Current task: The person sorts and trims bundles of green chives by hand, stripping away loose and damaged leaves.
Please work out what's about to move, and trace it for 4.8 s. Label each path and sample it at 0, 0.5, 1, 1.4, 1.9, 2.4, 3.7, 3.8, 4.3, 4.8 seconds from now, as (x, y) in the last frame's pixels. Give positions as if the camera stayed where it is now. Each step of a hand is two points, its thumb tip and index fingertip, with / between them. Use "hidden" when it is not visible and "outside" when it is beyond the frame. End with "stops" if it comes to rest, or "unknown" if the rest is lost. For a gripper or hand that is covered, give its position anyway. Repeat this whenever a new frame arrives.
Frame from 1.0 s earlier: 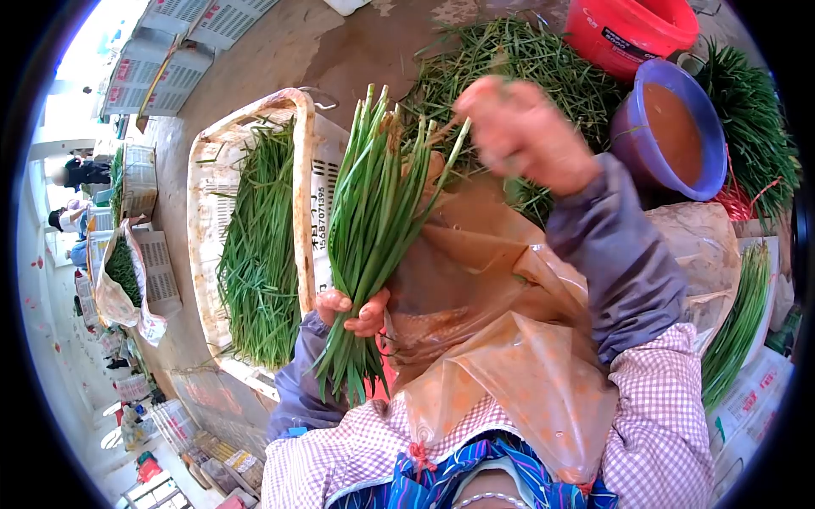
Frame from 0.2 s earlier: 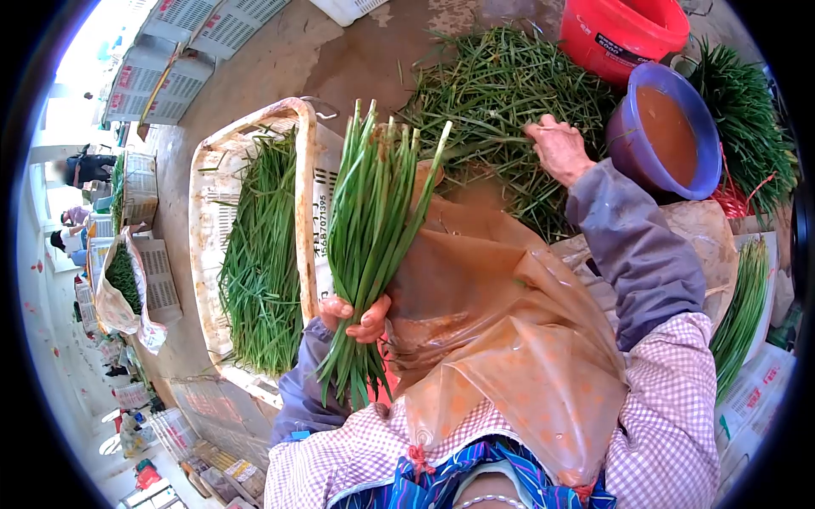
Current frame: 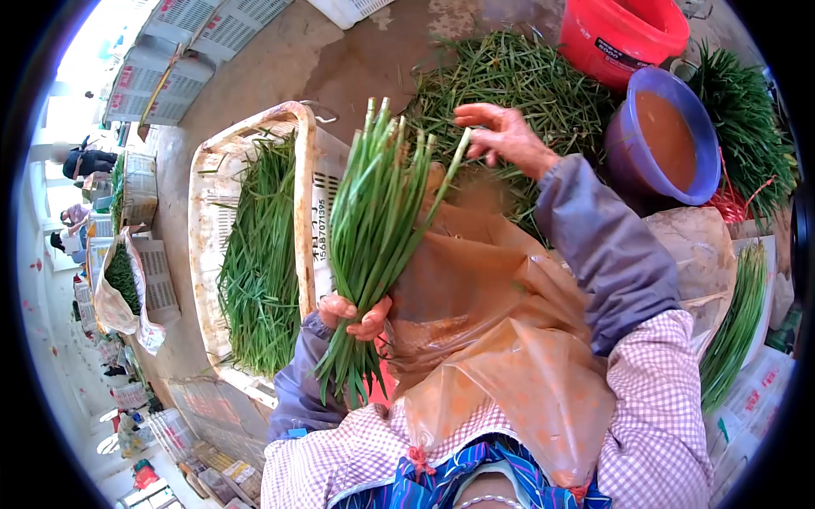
bunch of green chives: (374, 239) (389, 230) (387, 234) (394, 235) (392, 247) (400, 245) (416, 256) (412, 256) (432, 255) (436, 253)
left hand: (348, 311)/(384, 297) (355, 305)/(381, 295) (357, 315)/(387, 293) (368, 322)/(386, 304) (374, 325)/(389, 296) (350, 303)/(348, 246) (378, 313)/(363, 254) (379, 311)/(364, 253) (375, 308)/(374, 256) (375, 307)/(382, 256)
right hand: (472, 138)/(458, 113) (479, 98)/(474, 102) (446, 177)/(443, 168) (539, 90)/(526, 94) (462, 189)/(444, 177) (579, 94)/(574, 85) (514, 174)/(501, 159) (469, 229)/(451, 218) (555, 106)/(552, 106) (612, 115)/(612, 113)

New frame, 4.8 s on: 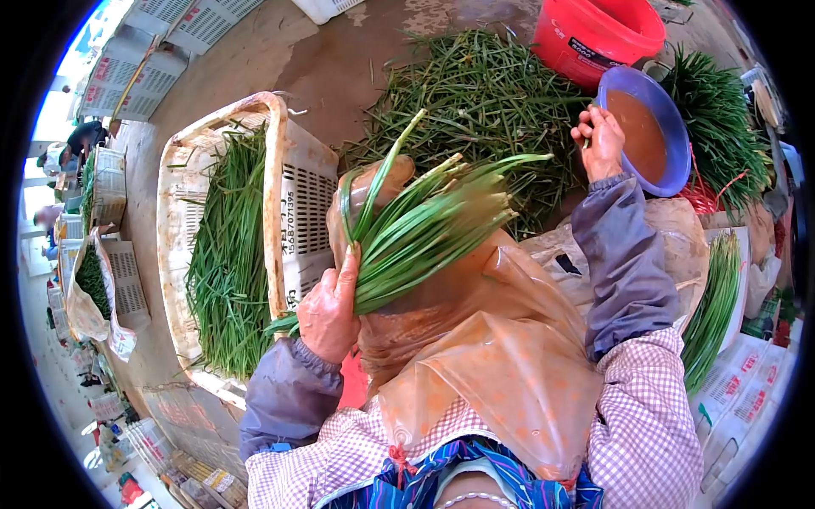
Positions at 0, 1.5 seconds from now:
left hand: (346, 299)/(353, 244) (343, 288)/(374, 228)
right hand: (583, 110)/(582, 108) (543, 177)/(533, 162)

